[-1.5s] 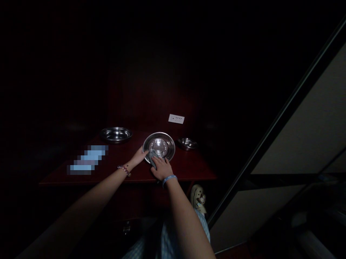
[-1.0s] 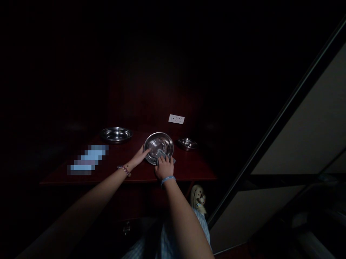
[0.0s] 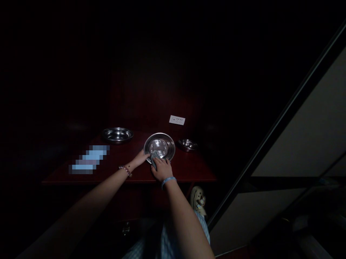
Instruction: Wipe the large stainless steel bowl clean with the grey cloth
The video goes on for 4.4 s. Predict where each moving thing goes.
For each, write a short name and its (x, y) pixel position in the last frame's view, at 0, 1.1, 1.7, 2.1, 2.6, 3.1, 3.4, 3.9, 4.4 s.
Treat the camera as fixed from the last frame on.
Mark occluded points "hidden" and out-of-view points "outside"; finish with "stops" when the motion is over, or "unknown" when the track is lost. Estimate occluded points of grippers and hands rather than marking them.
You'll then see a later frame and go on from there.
grey cloth: (156, 157) (163, 157) (160, 156) (158, 156) (157, 156) stops

